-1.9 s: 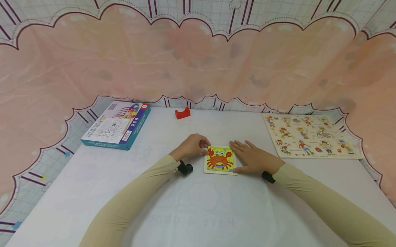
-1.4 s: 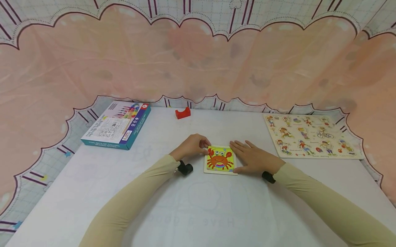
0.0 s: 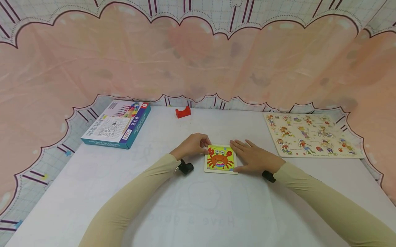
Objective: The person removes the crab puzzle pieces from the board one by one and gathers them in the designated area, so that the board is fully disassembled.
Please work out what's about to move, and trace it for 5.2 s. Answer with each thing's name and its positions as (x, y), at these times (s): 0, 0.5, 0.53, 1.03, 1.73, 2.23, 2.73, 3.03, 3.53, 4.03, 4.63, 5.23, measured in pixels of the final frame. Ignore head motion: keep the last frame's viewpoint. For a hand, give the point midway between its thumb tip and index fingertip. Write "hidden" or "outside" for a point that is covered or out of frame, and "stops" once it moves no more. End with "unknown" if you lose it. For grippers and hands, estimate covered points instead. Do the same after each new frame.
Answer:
yellow puzzle piece with red crab claw: (211, 150) (211, 150) (211, 150) (211, 150) (211, 149) (205, 142) (191, 128) (188, 128) (182, 128) (181, 128) stops
left hand: (206, 150) (206, 149) (206, 149) (206, 150) (206, 149) (199, 141) (185, 128) (181, 129) (176, 128) (175, 128) stops

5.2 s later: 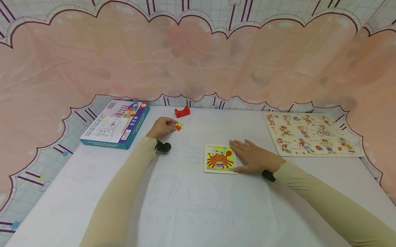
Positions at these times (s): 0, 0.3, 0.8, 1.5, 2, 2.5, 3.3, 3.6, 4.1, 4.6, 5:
left hand: (173, 126) (171, 126) (171, 126) (199, 138) (210, 151) (211, 152) stops

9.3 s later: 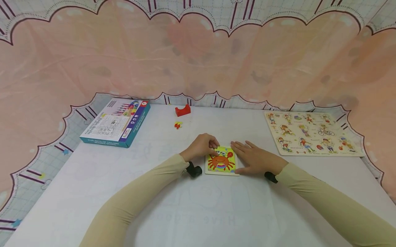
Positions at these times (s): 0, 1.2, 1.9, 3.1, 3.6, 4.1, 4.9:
yellow puzzle piece with crab eyes: (221, 150) (196, 122) (190, 124) stops
left hand: (215, 151) (190, 123) (184, 124) (182, 126) (182, 126) (177, 126) (175, 126)

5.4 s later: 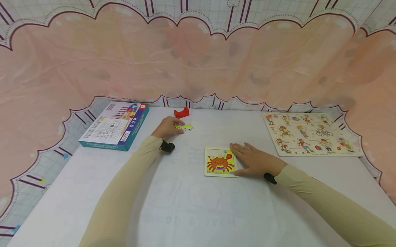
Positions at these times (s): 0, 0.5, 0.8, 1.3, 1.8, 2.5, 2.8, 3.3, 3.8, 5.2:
left hand: (180, 128) (182, 128) (181, 128) (181, 128) (182, 126) (217, 151) (220, 153) (221, 154) stops

